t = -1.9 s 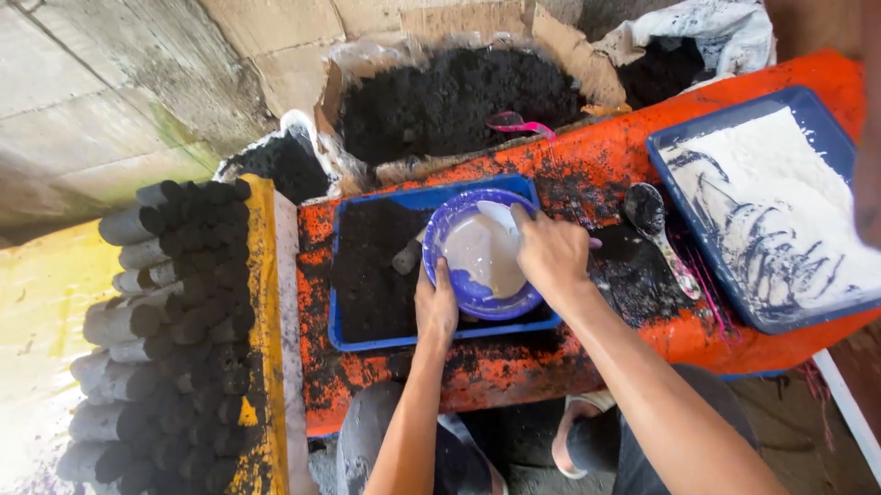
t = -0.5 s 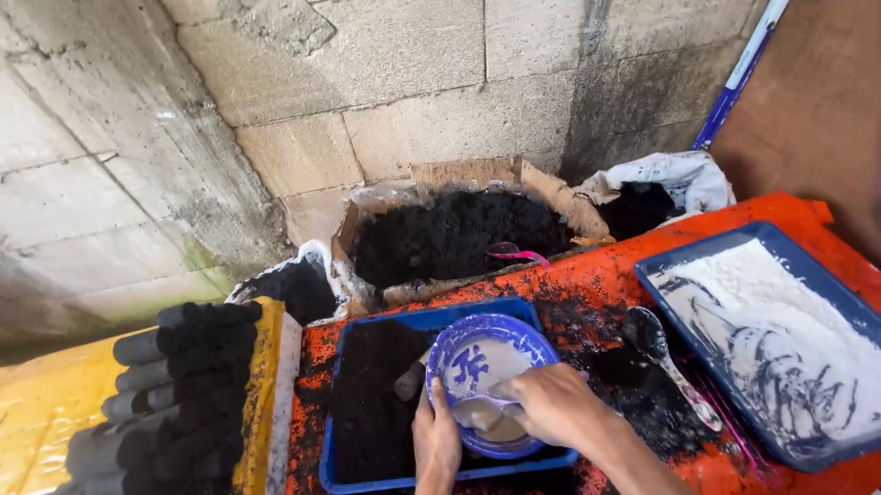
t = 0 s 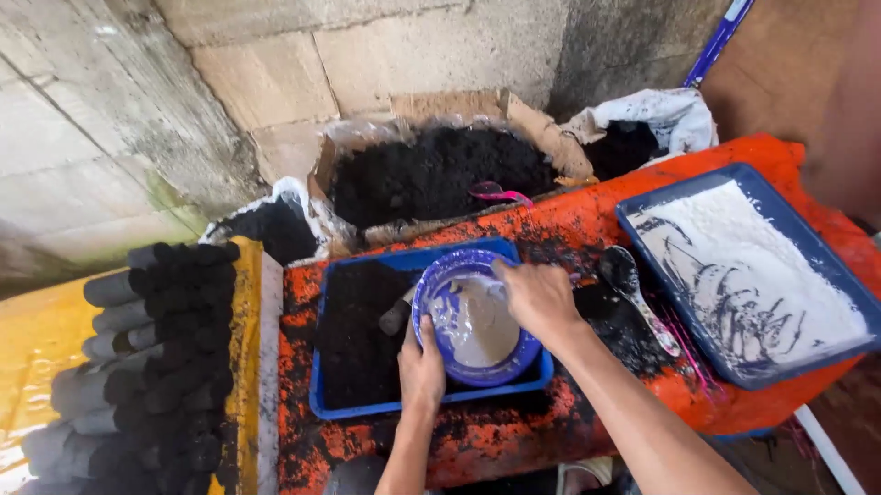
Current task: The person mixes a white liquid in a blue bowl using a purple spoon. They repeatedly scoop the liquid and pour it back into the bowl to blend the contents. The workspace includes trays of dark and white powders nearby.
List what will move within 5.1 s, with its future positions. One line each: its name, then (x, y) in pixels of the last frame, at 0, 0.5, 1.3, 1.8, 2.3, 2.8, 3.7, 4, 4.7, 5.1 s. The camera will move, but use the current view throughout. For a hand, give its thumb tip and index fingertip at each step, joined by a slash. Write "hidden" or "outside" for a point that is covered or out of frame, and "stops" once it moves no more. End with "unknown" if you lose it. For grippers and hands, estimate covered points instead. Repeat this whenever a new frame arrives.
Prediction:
purple plastic spoon: (490, 279) (505, 292) (522, 335) (500, 352) (469, 328) (478, 294) (507, 272) (500, 268) (510, 262) (508, 258)
left hand: (424, 318)/(423, 308) (429, 327)/(417, 313) (428, 323)/(422, 314) (425, 321)/(415, 315) (421, 321)/(417, 314) (409, 317)/(410, 311) (428, 319)/(423, 316) stops
right hand: (508, 283)/(495, 261) (525, 300)/(514, 296) (524, 334)/(522, 325) (500, 361)/(491, 365) (467, 339)/(460, 333) (475, 301)/(473, 287) (514, 280)/(508, 250) (517, 282)/(506, 264) (520, 268)/(515, 249) (516, 265)/(514, 245)

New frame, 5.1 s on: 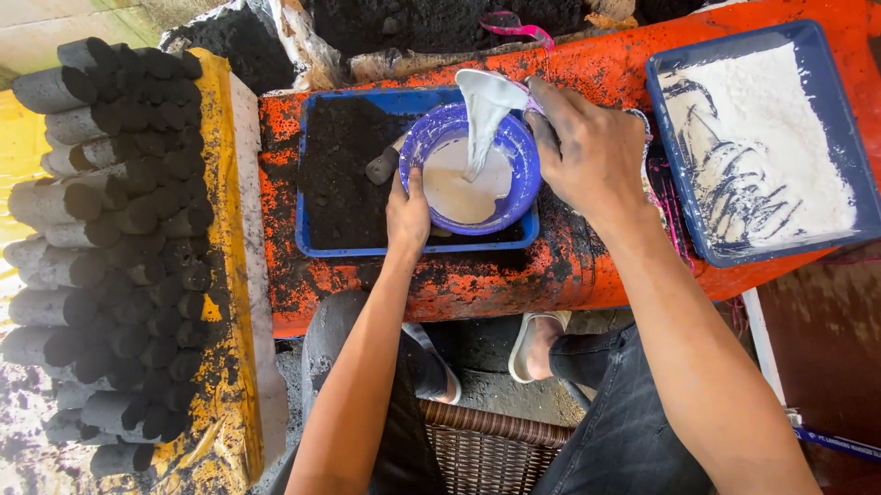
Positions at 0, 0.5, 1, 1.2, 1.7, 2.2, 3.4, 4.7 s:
purple plastic spoon: (520, 96) (519, 84) (520, 75) (524, 72) (519, 77) (502, 135) (541, 180) (491, 213)
left hand: (412, 168)/(407, 164) (411, 170)/(405, 165) (413, 168)/(406, 163) (419, 169)/(405, 170) (421, 169)/(406, 170) (438, 179)/(413, 170) (422, 196)/(405, 170) (413, 173)/(398, 167)
right hand: (528, 107)/(529, 81) (534, 102)/(534, 74) (540, 94)/(543, 67) (554, 96)/(546, 78) (547, 107)/(538, 79) (526, 148)/(504, 137) (551, 181)/(555, 176) (501, 209)/(493, 206)

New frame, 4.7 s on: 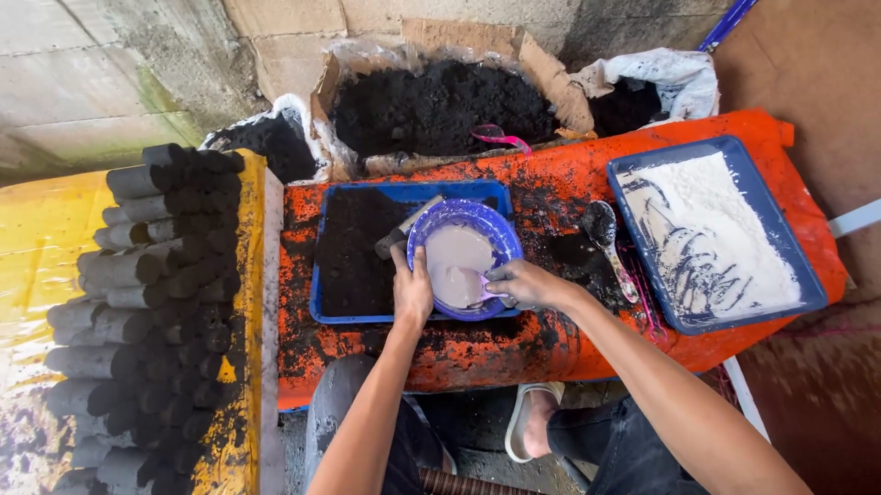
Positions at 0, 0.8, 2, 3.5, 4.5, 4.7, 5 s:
purple plastic spoon: (483, 285) (461, 275) (495, 209) (485, 195) (490, 205) (491, 215) (496, 217)
left hand: (418, 250)/(404, 245) (416, 244)/(407, 238) (408, 237)/(399, 245) (409, 231)/(399, 243) (408, 242)/(407, 238) (408, 242)/(408, 236) (418, 241)/(408, 238)
right hand: (491, 281)/(485, 279) (455, 275)/(457, 275) (504, 222)/(505, 209) (520, 219)/(514, 213) (498, 234)/(496, 202) (507, 234)/(496, 213) (515, 230)/(497, 214)

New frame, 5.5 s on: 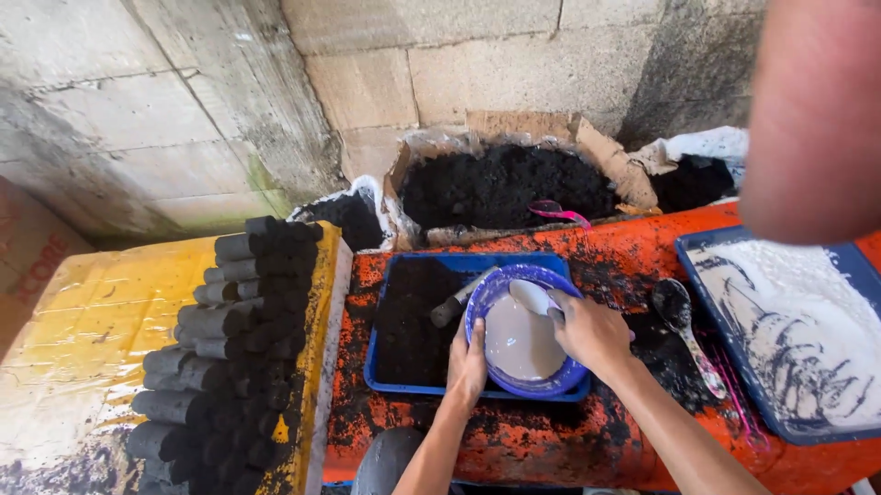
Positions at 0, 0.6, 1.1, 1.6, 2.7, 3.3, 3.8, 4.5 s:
round blue bowl: (529, 330) (522, 323) (510, 313) (513, 315) (523, 329) stops
purple plastic spoon: (548, 302) (517, 328) (532, 315) (540, 313) (556, 305) (572, 338) (563, 356) (527, 360)
left hand: (482, 321)/(471, 309) (466, 314)/(464, 304) (461, 308)/(458, 306) (465, 310)/(462, 307) (477, 318)/(467, 309) (470, 322)/(463, 311) (472, 321)/(463, 312) (475, 314)/(466, 309)
right hand: (554, 316)/(551, 303) (519, 341)/(518, 319) (535, 321)/(537, 283) (541, 294)/(552, 287) (576, 316)/(565, 309) (581, 336)/(578, 328) (569, 356)/(567, 348) (533, 358)/(535, 351)

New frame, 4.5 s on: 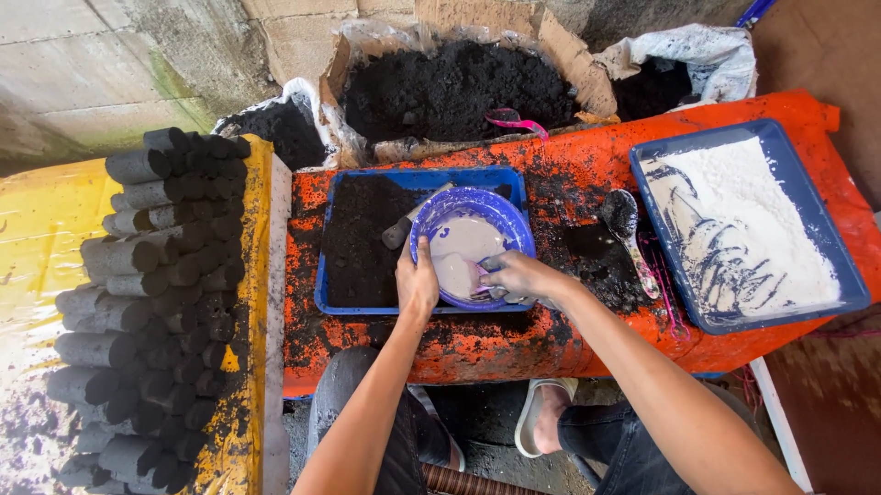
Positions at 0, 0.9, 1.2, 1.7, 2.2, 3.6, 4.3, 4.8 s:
purple plastic spoon: (480, 276) (479, 252) (479, 247) (511, 214) (509, 207) (506, 207) (495, 224) (478, 225)
right hand: (486, 275)/(488, 267) (483, 252)/(488, 247) (486, 248)/(486, 243) (511, 225)/(520, 211) (523, 219)/(515, 206) (524, 216)/(513, 206) (504, 236)/(494, 223) (495, 241)/(484, 226)

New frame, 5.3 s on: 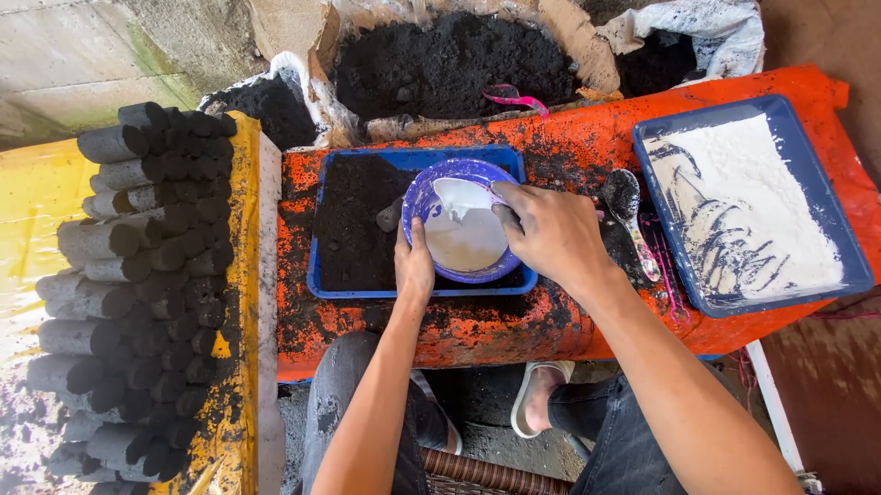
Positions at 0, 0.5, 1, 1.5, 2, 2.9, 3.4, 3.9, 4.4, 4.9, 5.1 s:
purple plastic spoon: (489, 199) (500, 185) (508, 171) (523, 150) (531, 145) (537, 144) (535, 145) (535, 145) (535, 144) (522, 151) (489, 188)
right hand: (506, 218)/(497, 200) (516, 199)/(507, 184) (519, 189)/(519, 172) (541, 170)/(545, 154) (549, 168)/(556, 153) (550, 166)/(562, 153) (548, 167)/(560, 152) (548, 168)/(561, 152) (550, 169)/(561, 151) (537, 174)/(535, 163) (516, 200)/(494, 188)

